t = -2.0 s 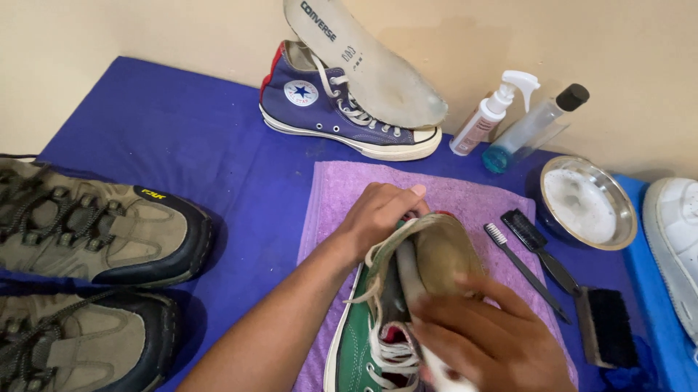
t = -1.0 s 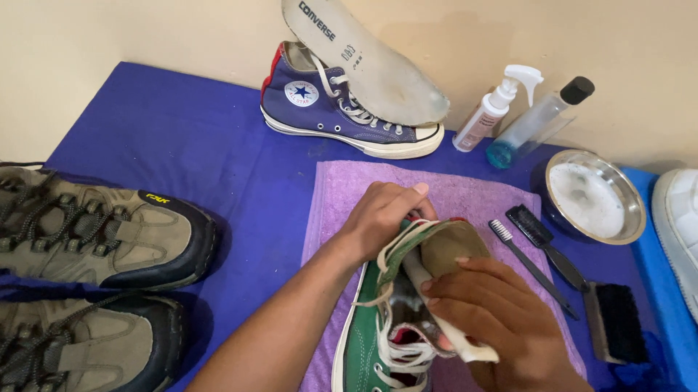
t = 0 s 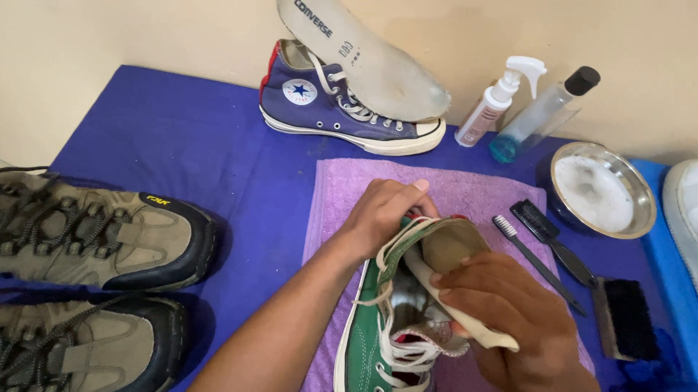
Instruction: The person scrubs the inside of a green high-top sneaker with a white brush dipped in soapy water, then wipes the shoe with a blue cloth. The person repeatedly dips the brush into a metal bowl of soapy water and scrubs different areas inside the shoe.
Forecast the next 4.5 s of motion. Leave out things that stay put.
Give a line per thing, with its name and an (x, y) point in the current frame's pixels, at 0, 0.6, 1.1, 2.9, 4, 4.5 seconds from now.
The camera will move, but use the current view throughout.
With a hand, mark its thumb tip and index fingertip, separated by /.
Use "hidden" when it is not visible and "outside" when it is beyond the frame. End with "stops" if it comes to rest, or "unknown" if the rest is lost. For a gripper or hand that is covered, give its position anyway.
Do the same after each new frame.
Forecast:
white long-handled brush: (445, 298) (445, 297) (485, 321) hidden (697, 218) (692, 218)
left hand: (426, 184)/(437, 227) (427, 186)/(436, 228) (428, 185)/(435, 227) (430, 183)/(430, 230) (432, 184)/(429, 231) (433, 183)/(418, 233)
right hand: (469, 328)/(449, 299) (460, 322)/(445, 301) (527, 342)/(483, 316) unknown

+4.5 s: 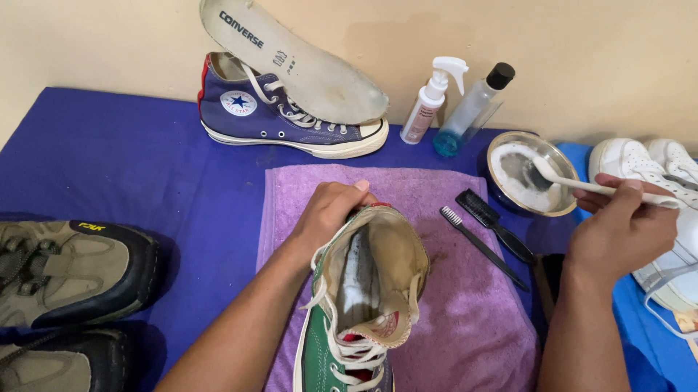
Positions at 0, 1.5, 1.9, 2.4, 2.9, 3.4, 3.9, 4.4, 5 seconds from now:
white long-handled brush: (600, 189) (614, 187) (620, 180) (540, 237) (428, 316) (374, 308) (372, 317) (398, 326) (390, 317)
left hand: (368, 182)/(361, 231) (367, 182)/(366, 231) (366, 182)/(368, 230) (366, 183)/(379, 226) (363, 180)/(377, 226) (362, 181)/(378, 227) (362, 180)/(377, 226) stops
right hand: (636, 187)/(621, 185) (643, 176)/(623, 182) (655, 194)/(641, 175) unknown

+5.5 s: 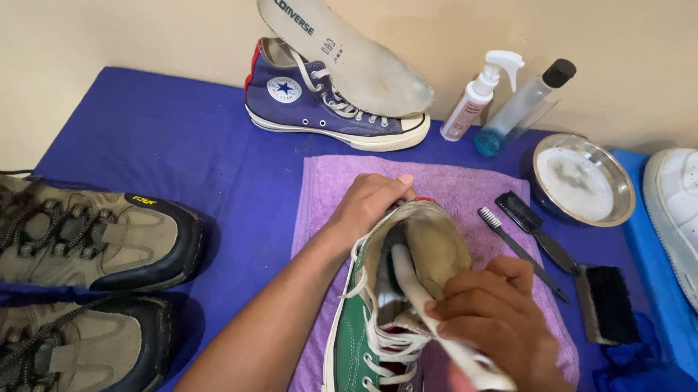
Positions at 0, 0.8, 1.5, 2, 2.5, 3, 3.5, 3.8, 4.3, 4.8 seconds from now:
white long-handled brush: (433, 316) (420, 295) (417, 295) (421, 313) (421, 304) (411, 300) (424, 293) (406, 297) (413, 296) (389, 302)
left hand: (411, 177)/(407, 217) (409, 177)/(408, 216) (411, 177)/(411, 218) (411, 177)/(413, 218) (412, 177)/(406, 221) (410, 176)/(406, 224) (409, 178)/(415, 220) (412, 176)/(385, 216) (411, 176)/(403, 222) (411, 179)/(410, 219)
right hand: (444, 358)/(440, 330) (425, 339)/(452, 350) (423, 335)/(449, 354) (452, 353)/(432, 336) (437, 335)/(432, 328) (421, 336)/(419, 325) (445, 325)/(431, 305) (396, 317)/(419, 292) (441, 339)/(421, 298) (391, 309)/(375, 305)

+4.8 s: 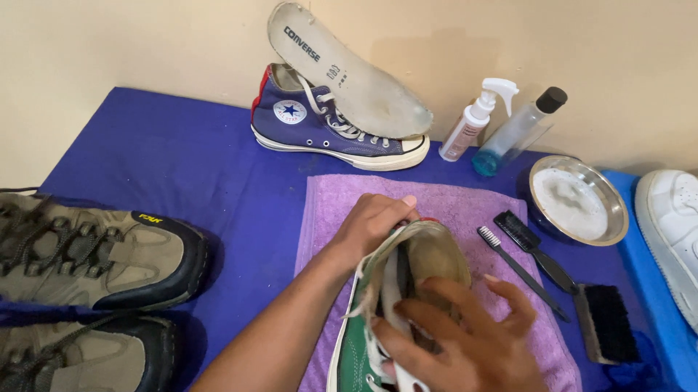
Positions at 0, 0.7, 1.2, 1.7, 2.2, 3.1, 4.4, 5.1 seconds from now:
white long-handled brush: (395, 321) (397, 329) (400, 334) (395, 328) (411, 332) (406, 347) (415, 346) (631, 319)
left hand: (413, 199)/(412, 238) (415, 197)/(397, 239) (415, 200)/(424, 242) stops
right hand: (397, 328)/(381, 325) (401, 356)/(399, 350) (388, 345)/(393, 314) (377, 348)/(385, 318) (402, 356)/(395, 334) (398, 353)/(385, 323) (405, 348)/(385, 320) (595, 311)/(599, 313)

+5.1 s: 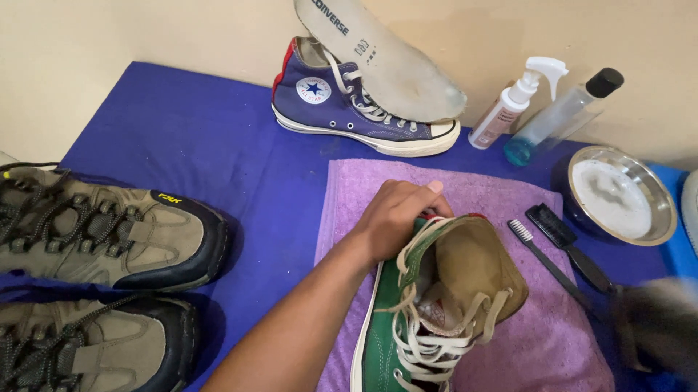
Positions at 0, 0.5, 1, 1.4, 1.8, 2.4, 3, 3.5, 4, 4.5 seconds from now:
white long-handled brush: (660, 321) (670, 222) (673, 229) (692, 225) (630, 268) (557, 319) (457, 321) (431, 331) (436, 333) (424, 328)
right hand: (621, 311)/(625, 313) (661, 220)/(652, 212) (663, 228)/(663, 219) (685, 223)/(683, 217) unknown

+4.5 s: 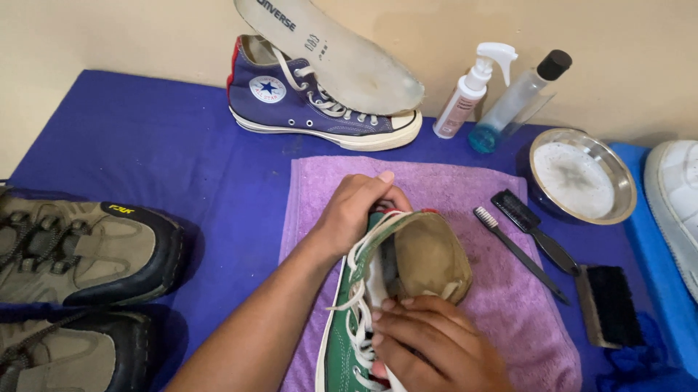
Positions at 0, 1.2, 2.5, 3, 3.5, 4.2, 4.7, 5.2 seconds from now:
white long-handled brush: (381, 321) (385, 323) (389, 338) (386, 332) (376, 326) (397, 322) (435, 333) (679, 189)
right hand: (366, 352)/(376, 338) (384, 335)/(375, 309) (383, 337)/(368, 326) (372, 334)/(369, 321) (359, 347)/(373, 331) (392, 358)/(393, 335) (432, 345)/(419, 324) outside

